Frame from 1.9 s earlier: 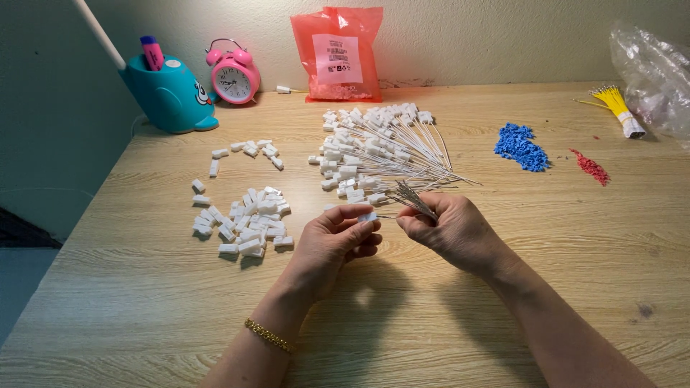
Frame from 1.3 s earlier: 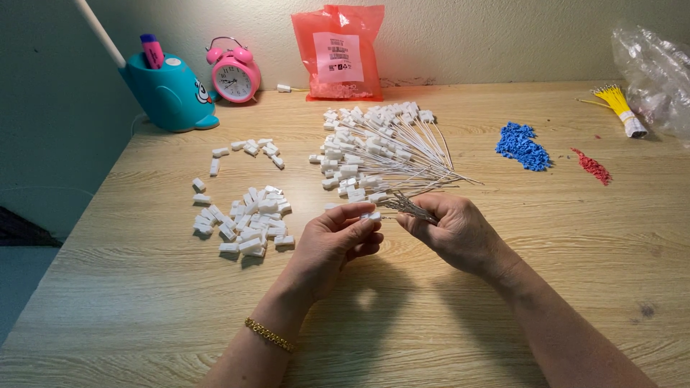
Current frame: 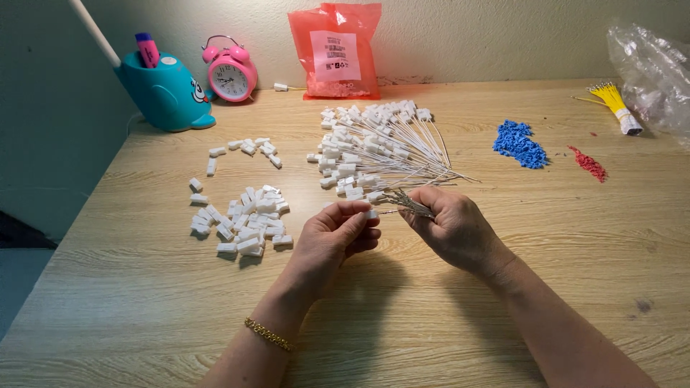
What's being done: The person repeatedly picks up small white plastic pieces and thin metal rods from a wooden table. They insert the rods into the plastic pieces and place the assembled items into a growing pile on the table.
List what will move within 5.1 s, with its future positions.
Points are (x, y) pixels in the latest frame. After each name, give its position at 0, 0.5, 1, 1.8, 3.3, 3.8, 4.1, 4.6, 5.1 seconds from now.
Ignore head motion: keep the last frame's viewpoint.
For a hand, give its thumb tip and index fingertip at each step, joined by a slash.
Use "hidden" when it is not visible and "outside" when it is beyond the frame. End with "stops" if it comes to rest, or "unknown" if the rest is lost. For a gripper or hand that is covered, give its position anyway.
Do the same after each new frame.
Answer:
bundle of thin metal-tipped wires: (414, 205) (406, 213) (412, 208) (398, 215) (409, 207) (412, 203) (417, 201) stops
small white plastic connector: (371, 214) (375, 216) (375, 216) (375, 219) hidden hidden hidden (357, 218) (357, 218)
left hand: (366, 213)/(370, 206) (369, 216)/(373, 209) (371, 217)/(374, 209) (373, 219)/(374, 210) (372, 215)/(376, 212) (372, 210)/(376, 211) (372, 211)/(376, 211) (290, 237)/(295, 220) (343, 222)/(344, 210)
right hand: (407, 212)/(406, 213) (401, 221)/(398, 219) (406, 216)/(405, 219) (391, 224)/(390, 225) (378, 216)/(385, 216) (388, 214)/(391, 213) (395, 214)/(395, 213) (403, 215)/(402, 214) (399, 216)/(400, 217)

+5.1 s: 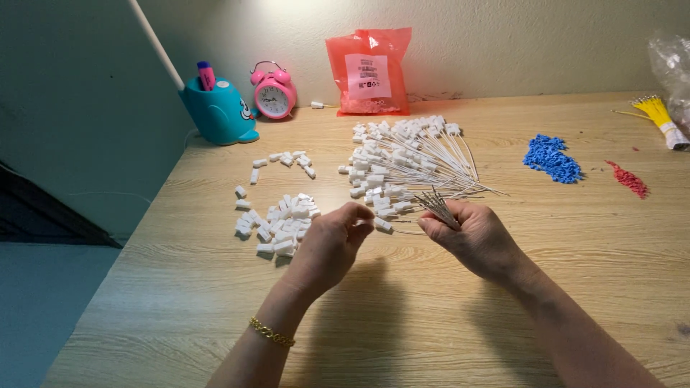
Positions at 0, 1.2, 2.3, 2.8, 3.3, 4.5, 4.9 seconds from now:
bundle of thin metal-tipped wires: (441, 210) (440, 214) (431, 226) (425, 227) (501, 177) (435, 213) (431, 214)
left hand: (369, 227)/(370, 216) (399, 240)/(399, 223) (396, 240)/(401, 224) (401, 239)/(403, 229) (380, 237)/(383, 219) (384, 219)/(388, 211) (379, 219)/(383, 214)
right hand: (423, 224)/(424, 225) (426, 232)/(429, 234) (423, 238)/(428, 239) (419, 241)/(421, 244) (482, 175)/(473, 182) (422, 228)/(424, 233) (420, 230)/(423, 239)

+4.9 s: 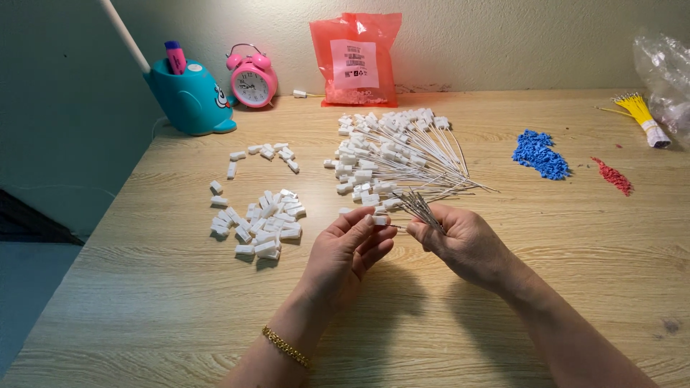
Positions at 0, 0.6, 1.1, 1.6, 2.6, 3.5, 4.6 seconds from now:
bundle of thin metal-tipped wires: (424, 212) (417, 219) (412, 221) (414, 212) (424, 214) stops
small white plastic connector: (379, 220) (390, 228) (391, 229) (390, 224) hidden (371, 243) (371, 243)
left hand: (370, 218)/(373, 212) (381, 225)/(383, 218) (385, 226)/(384, 221) (384, 222)/(381, 217) (387, 223)/(390, 225) (299, 225)/(299, 223) (380, 228)/(385, 220)
right hand: (412, 229)/(416, 239) (412, 235)/(419, 243) (409, 235)/(415, 242) (404, 225)/(410, 238) (404, 226)/(406, 235) (408, 229)/(411, 234) (407, 228)/(406, 228)

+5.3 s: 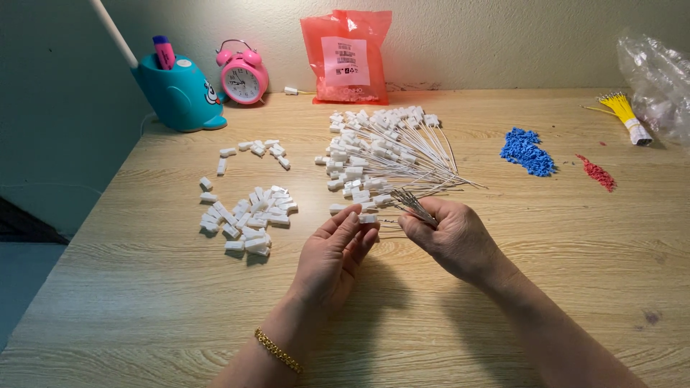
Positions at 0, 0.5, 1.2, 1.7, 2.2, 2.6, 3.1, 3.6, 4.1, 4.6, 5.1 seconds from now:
bundle of thin metal-tipped wires: (417, 209) (408, 212) (403, 215) (482, 167) (443, 186) (431, 198) (423, 204) (415, 218) (421, 215) (417, 218) (402, 227)
small white plastic connector: (368, 219) (376, 222) (380, 225) (366, 232) (365, 243) stops
small white plastic connector: hidden hidden hidden hidden hidden hidden (390, 229) (378, 231) (371, 231) (371, 230) (375, 236)
left hand: (355, 215)/(359, 210) (363, 218)/(366, 213) (366, 221)/(368, 216) (359, 220)/(355, 208) (266, 250)/(269, 231) (277, 241)/(284, 220) (385, 227)/(395, 216) (375, 225)/(386, 219) (361, 215)/(378, 224) (362, 215)/(377, 224) (367, 217)/(382, 227)
right hand: (407, 223)/(409, 228) (403, 229)/(407, 235) (395, 225)/(398, 232) (461, 167)/(448, 174) (423, 186)/(418, 194) (405, 211)/(404, 210) (408, 216)/(410, 222) (390, 228)/(391, 232) (405, 232)/(409, 239) (410, 233)/(412, 242) (399, 240)/(406, 248)

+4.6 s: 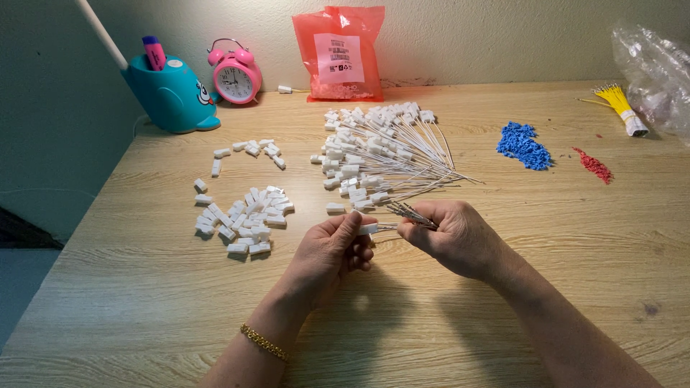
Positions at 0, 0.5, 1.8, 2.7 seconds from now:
bundle of thin metal-tipped wires: (414, 216) (400, 225) (428, 195) (418, 200)
small white plastic connector: (369, 228) (373, 235) (348, 236) hidden
left hand: (359, 213)/(375, 223) (364, 215)/(379, 225) (279, 222)/(277, 218) (375, 225)/(382, 223)
right hand: (408, 231)/(410, 240) (397, 238)/(404, 246) (409, 199)/(409, 206) (398, 205)/(396, 224)

